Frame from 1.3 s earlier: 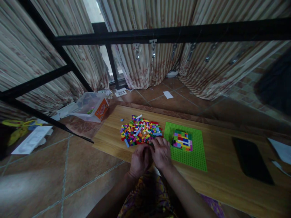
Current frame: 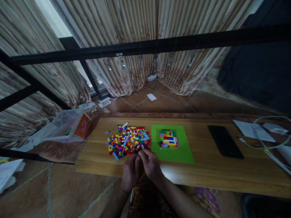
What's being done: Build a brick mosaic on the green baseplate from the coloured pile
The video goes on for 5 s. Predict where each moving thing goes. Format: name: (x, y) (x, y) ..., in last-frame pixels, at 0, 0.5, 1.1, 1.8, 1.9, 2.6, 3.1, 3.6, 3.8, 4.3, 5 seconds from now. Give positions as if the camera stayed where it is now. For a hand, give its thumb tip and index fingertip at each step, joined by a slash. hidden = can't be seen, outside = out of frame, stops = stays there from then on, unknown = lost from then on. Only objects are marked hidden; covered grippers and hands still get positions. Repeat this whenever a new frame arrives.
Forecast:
small green brick: hidden (145, 155) (166, 159) (172, 145) (169, 144) (170, 145) hidden hidden hidden hidden hidden
left hand: (139, 158)/(140, 162) (138, 156)/(140, 162) (139, 153)/(137, 149) (143, 160)/(143, 155) (142, 159)/(143, 155) (143, 160)/(144, 157) (143, 160)/(144, 157) (143, 160)/(144, 158) (143, 160)/(144, 157) (140, 161)/(142, 160) (140, 161)/(141, 159)
right hand: (140, 151)/(139, 158) (146, 149)/(143, 155) (166, 157)/(168, 156) (175, 147)/(171, 146) (173, 147)/(168, 146) (171, 147)/(170, 144) (171, 143)/(176, 135) (170, 143)/(175, 136) (176, 144)/(178, 137) (146, 154)/(142, 155) (150, 153)/(148, 153)

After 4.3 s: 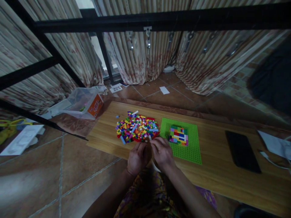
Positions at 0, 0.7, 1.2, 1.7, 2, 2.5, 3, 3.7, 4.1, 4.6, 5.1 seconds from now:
right hand: (153, 144)/(149, 144) (157, 143)/(155, 144) (185, 147)/(182, 145) (184, 143)/(179, 141) (184, 143)/(182, 140) (185, 144)/(183, 141) (184, 148)/(181, 143) (183, 151)/(179, 141) (179, 151)/(175, 146) (147, 138)/(143, 139) (149, 139)/(146, 139)

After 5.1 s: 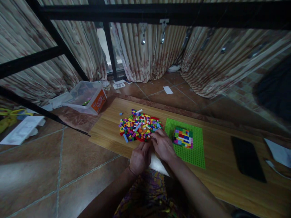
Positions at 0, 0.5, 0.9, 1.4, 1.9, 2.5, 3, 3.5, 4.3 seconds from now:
right hand: (153, 139)/(150, 139) (149, 137)/(147, 138) (168, 146)/(164, 146) (191, 146)/(189, 145) (190, 146)/(188, 145) (189, 144)/(189, 142) (191, 145)/(190, 143) (156, 141)/(151, 140) (189, 150)/(184, 147)

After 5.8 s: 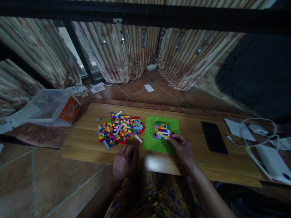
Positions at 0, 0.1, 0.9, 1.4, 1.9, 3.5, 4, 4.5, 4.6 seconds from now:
long white brick: (138, 139) (138, 139) (138, 139) (138, 139) (136, 138) (179, 151) (180, 146) (164, 126) (161, 125)
right hand: (169, 137)/(171, 137) (169, 137)/(170, 137) (176, 137)/(175, 138) (150, 143)/(147, 143) (140, 140)/(138, 141) (180, 155)/(179, 152) (180, 150)/(180, 148) (166, 129)/(165, 126) (162, 128)/(162, 125)

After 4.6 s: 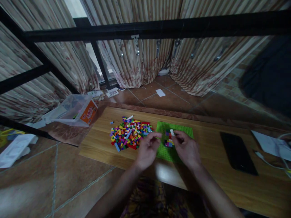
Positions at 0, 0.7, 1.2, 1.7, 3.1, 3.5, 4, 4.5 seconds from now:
long white brick: (172, 133) (167, 131) (167, 131) (166, 130) (167, 133) stops
long light blue brick: (147, 133) (147, 133) (147, 133) (147, 133) (146, 134) (153, 135) (184, 132) (171, 130)
left hand: (163, 142)/(166, 141) (162, 141)/(165, 128) (164, 141)/(165, 128) (164, 142)/(165, 129) (144, 157)/(148, 153) (145, 150)/(148, 149) stops
right hand: (173, 136)/(173, 133) (166, 134)/(167, 131) (168, 133)/(167, 130) (167, 133)/(165, 131) (149, 134)/(147, 135) (155, 137)/(153, 136) (183, 133)/(180, 133) (174, 130)/(170, 130)

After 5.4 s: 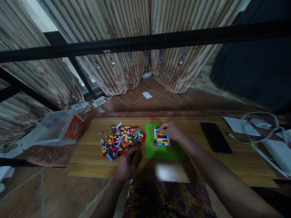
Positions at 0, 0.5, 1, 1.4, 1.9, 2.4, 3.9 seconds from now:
long red brick: hidden hidden hidden hidden hidden (143, 141) (167, 133)
right hand: (160, 131)/(158, 131) (155, 132)/(152, 131) (140, 136)/(138, 133) (137, 138)/(136, 133) (138, 139)/(133, 134) (144, 144)/(142, 140) (171, 133)/(168, 133)

